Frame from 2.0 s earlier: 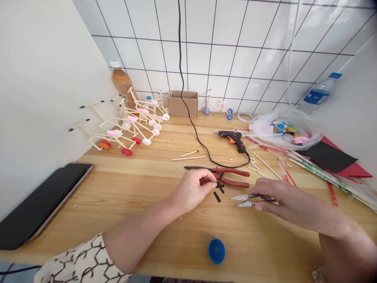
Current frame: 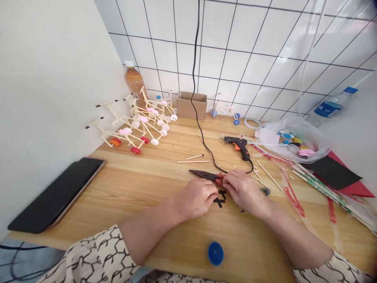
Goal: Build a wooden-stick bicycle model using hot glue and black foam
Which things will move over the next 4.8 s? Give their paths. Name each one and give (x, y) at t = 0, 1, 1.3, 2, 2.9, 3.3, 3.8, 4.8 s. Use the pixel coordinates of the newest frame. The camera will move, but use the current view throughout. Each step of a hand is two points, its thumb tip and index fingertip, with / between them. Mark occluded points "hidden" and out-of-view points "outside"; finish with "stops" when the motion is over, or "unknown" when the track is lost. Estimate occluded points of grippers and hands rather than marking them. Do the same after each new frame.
bunch of black foam pieces: (220, 198) (220, 197) (219, 197) (220, 198) (276, 163) (266, 168) (265, 167) (263, 167)
left hand: (216, 194)/(218, 198) (215, 190)/(216, 194) (214, 187)/(216, 192) (214, 188)/(216, 193) (213, 188)/(216, 192) (213, 187)/(216, 193) (213, 187)/(216, 193) (223, 186)/(222, 182)
right hand: (226, 183)/(224, 188) (224, 201)/(223, 201) (226, 200)/(224, 204) (227, 201)/(224, 203) (276, 162)/(275, 164) (278, 164)/(276, 166) (263, 167)/(260, 167) (222, 180)/(221, 182)

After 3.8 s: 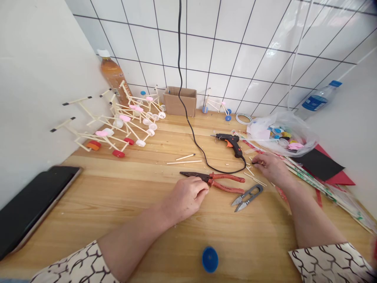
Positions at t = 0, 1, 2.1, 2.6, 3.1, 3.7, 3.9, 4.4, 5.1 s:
small black foam strip: (210, 186) (212, 184) (208, 177) (198, 166) (192, 160) (186, 154) stops
black hot glue gun: (232, 141) (232, 141) (232, 141) (231, 140) (236, 131) (239, 138) (236, 146) (229, 160) (228, 160)
left hand: (206, 189)/(209, 194) (215, 189)/(214, 184) (210, 182)/(211, 181) (201, 169)/(199, 169) (195, 163)/(194, 162) (189, 159)/(188, 157) stops
right hand: (256, 163)/(253, 163) (213, 182)/(213, 185) (211, 177)/(211, 184) (235, 147)/(238, 145) (236, 144)/(238, 142) (239, 150)/(234, 150) (237, 163)/(229, 162) (228, 179)/(235, 189) (227, 180)/(223, 173)

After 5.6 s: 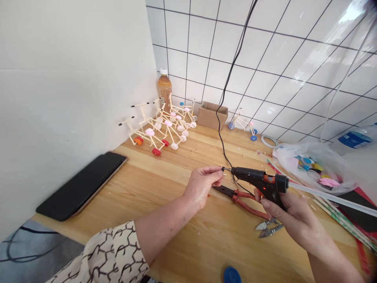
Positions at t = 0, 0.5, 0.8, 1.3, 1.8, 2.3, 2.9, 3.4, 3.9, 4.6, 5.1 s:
small black foam strip: (223, 168) (223, 169) (223, 170) (224, 169) (224, 168) (225, 168) (224, 169) (225, 169) (222, 166) (211, 154) (211, 154)
black hot glue gun: (265, 182) (264, 182) (266, 182) (268, 180) (268, 180) (266, 181) (268, 179) (270, 178) (279, 157) (259, 160) (260, 161)
left hand: (226, 173)/(224, 170) (227, 173)/(224, 170) (226, 173)/(224, 169) (226, 172)/(223, 172) (225, 173)/(224, 170) (226, 173)/(225, 170) (227, 173)/(225, 170) (226, 173)/(225, 170) (224, 171)/(221, 169) (214, 158)/(210, 156) (214, 158)/(210, 157)
right hand: (262, 200)/(254, 189) (261, 201)/(252, 185) (264, 200)/(256, 192) (266, 200)/(261, 197) (265, 199)/(261, 195) (264, 199)/(261, 199) (266, 198)/(261, 196) (267, 196)/(262, 192) (279, 167)/(276, 166) (259, 166)/(261, 170) (220, 168)/(216, 170)

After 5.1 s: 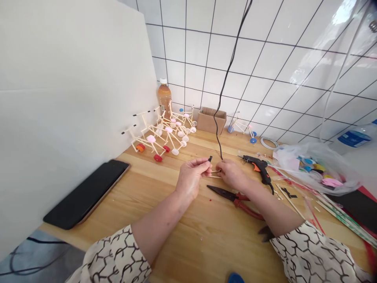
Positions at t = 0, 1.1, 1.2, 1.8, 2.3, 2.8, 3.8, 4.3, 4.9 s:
small black foam strip: (210, 159) (217, 165) stops
short black-tipped wooden stick: (215, 171) (227, 169) (227, 169) (227, 169) (227, 169) (227, 171) (227, 169) stops
left hand: (213, 163)/(209, 161) (219, 169)/(218, 164) (219, 169)/(219, 164) (219, 169)/(218, 163) (219, 170)/(219, 164) (216, 168)/(218, 165) (216, 166)/(217, 163) (222, 171)/(217, 166) (221, 172)/(216, 166)
right hand: (220, 172)/(217, 174) (231, 176)/(227, 178) (231, 176)/(228, 179) (231, 176)/(227, 179) (231, 176)/(227, 178) (232, 176)/(228, 178) (236, 175)/(230, 174) stops

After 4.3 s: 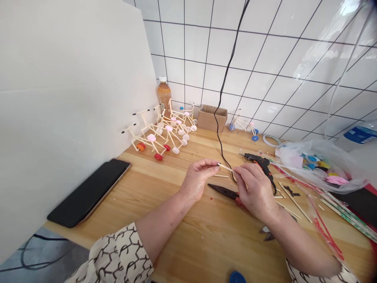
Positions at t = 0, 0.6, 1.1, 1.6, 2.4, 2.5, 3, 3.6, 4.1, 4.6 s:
left hand: (222, 169)/(218, 164) (222, 170)/(217, 165) (216, 159)/(218, 166) (219, 167)/(217, 168) (219, 168)/(219, 168) stops
right hand: (237, 175)/(231, 172) (237, 175)/(230, 173) (240, 177)/(230, 176) (237, 179)/(229, 179) (239, 177)/(233, 179) (239, 177)/(233, 179) (238, 177)/(234, 180) (236, 177)/(233, 181) (236, 180)/(232, 184) (230, 179)/(229, 184)

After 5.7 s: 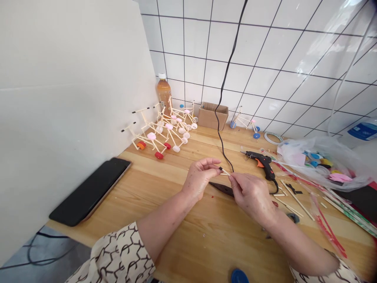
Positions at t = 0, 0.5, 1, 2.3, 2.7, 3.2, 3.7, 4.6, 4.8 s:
small black foam strip: (220, 168) (220, 169) (221, 172) (221, 171) (224, 164) (225, 164) (221, 166) (231, 170) (232, 171)
left hand: (223, 171)/(221, 163) (224, 171)/(221, 163) (223, 170)/(220, 163) (222, 173)/(219, 163) (222, 169)/(219, 161) (227, 171)/(223, 169) (231, 174)/(224, 175) (233, 177)/(231, 173) (234, 179)/(232, 177)
right hand: (232, 178)/(234, 188) (231, 178)/(234, 189) (230, 179)/(233, 189) (233, 179)/(233, 186) (231, 176)/(230, 183) (232, 175)/(232, 181) (227, 182)/(227, 179) (267, 161)/(270, 165) (261, 164)/(267, 168)

